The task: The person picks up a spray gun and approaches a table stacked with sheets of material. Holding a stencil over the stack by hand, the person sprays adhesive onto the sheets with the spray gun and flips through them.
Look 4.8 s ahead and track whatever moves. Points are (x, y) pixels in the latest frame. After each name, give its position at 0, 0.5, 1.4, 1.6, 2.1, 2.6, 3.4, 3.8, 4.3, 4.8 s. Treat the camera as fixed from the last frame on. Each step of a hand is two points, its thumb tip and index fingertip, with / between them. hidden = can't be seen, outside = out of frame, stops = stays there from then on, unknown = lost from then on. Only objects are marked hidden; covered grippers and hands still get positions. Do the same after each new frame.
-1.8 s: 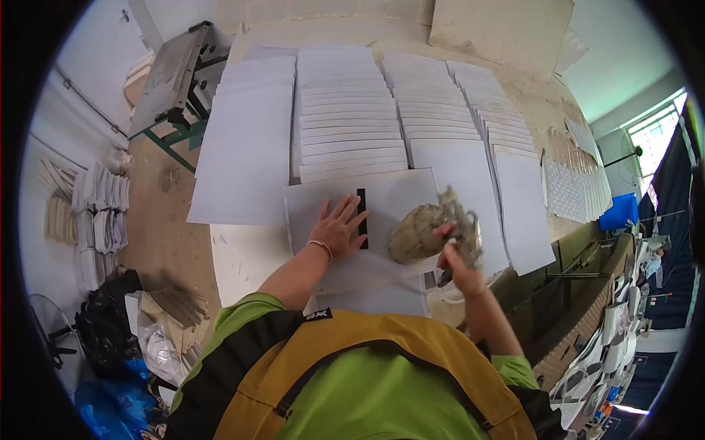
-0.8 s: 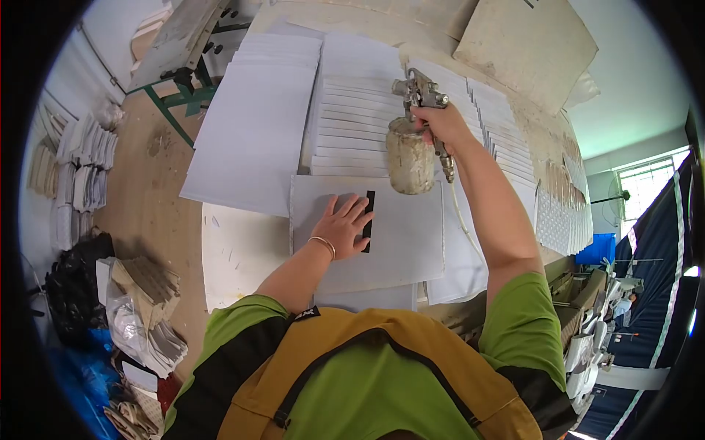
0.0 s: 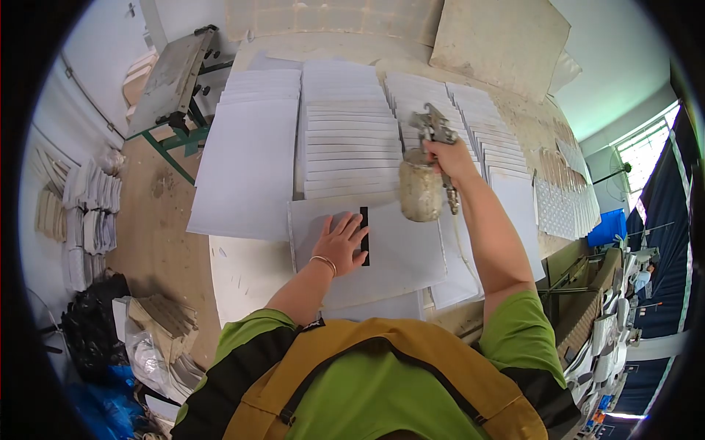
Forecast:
metal spray gun with cup: (425, 165) (418, 172) (400, 163) (408, 166) (418, 184) (425, 194) (438, 215) (435, 218) (428, 221) (422, 213)
right hand: (423, 143)/(426, 151) (418, 151)/(423, 158) (404, 144)/(406, 155) (406, 147)/(409, 158) (421, 167)/(423, 180) (437, 181)/(435, 191) (449, 206)/(448, 216) (447, 212)/(446, 226) (438, 216)/(439, 227) (430, 209)/(432, 220)

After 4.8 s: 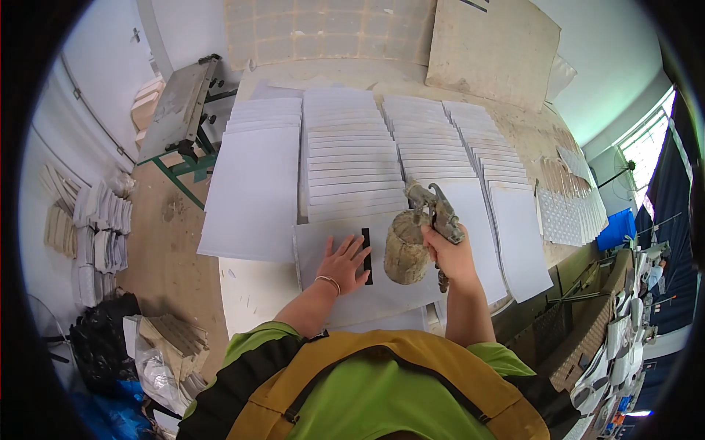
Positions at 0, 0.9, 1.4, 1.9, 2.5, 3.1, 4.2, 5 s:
metal spray gun with cup: (416, 231) (411, 206) (407, 202) (415, 204) (424, 206) (425, 204) (425, 200) (435, 194)
right hand: (424, 226)/(427, 237) (415, 198)/(418, 209) (411, 193)/(414, 202) unknown

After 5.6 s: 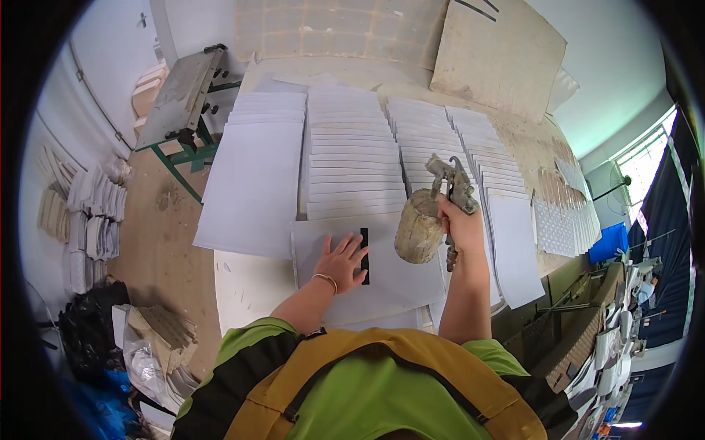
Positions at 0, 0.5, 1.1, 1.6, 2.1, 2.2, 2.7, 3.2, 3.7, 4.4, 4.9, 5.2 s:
metal spray gun with cup: (431, 210) (431, 215) (424, 220) (420, 222) (421, 227) (420, 227) (432, 236) (441, 238) (446, 245) (447, 243) (420, 277) (416, 323)
right hand: (441, 195)/(441, 206) (441, 201)/(441, 211) (435, 207)/(437, 219) (432, 212)/(434, 225) (429, 218)/(432, 231) (429, 218)/(431, 230) (440, 225)/(442, 239) (448, 228)/(450, 240) (452, 236)/(453, 250) (458, 231)/(456, 245) (435, 281)/(431, 277) (424, 338)/(424, 324)

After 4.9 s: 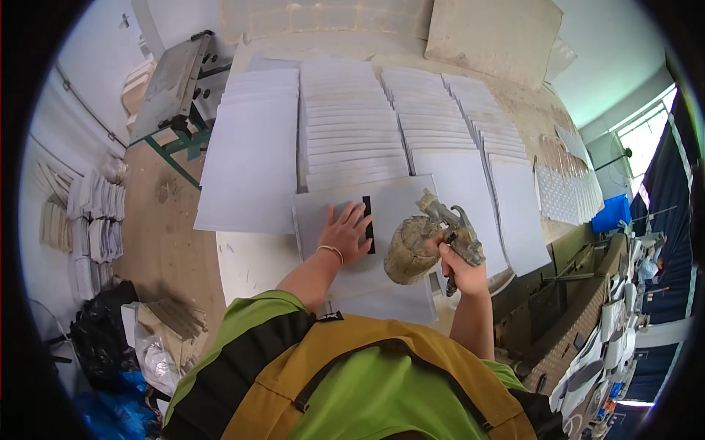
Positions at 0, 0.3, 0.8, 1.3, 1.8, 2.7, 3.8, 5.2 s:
metal spray gun with cup: (427, 242) (425, 291) (420, 353) (412, 397) (365, 413) (202, 351) (261, 273) (263, 276)
white stencil board with black stripe: (370, 235) (370, 235) (373, 243) (370, 233) (338, 263) (237, 218) (232, 150) (225, 146)
right hand: (443, 245)/(439, 241) (434, 306)/(433, 291) (427, 369)/(428, 357) (406, 411)/(416, 397) (361, 427)/(366, 417) (200, 369)/(208, 360) (265, 288)/(280, 283) (270, 294)/(280, 284)

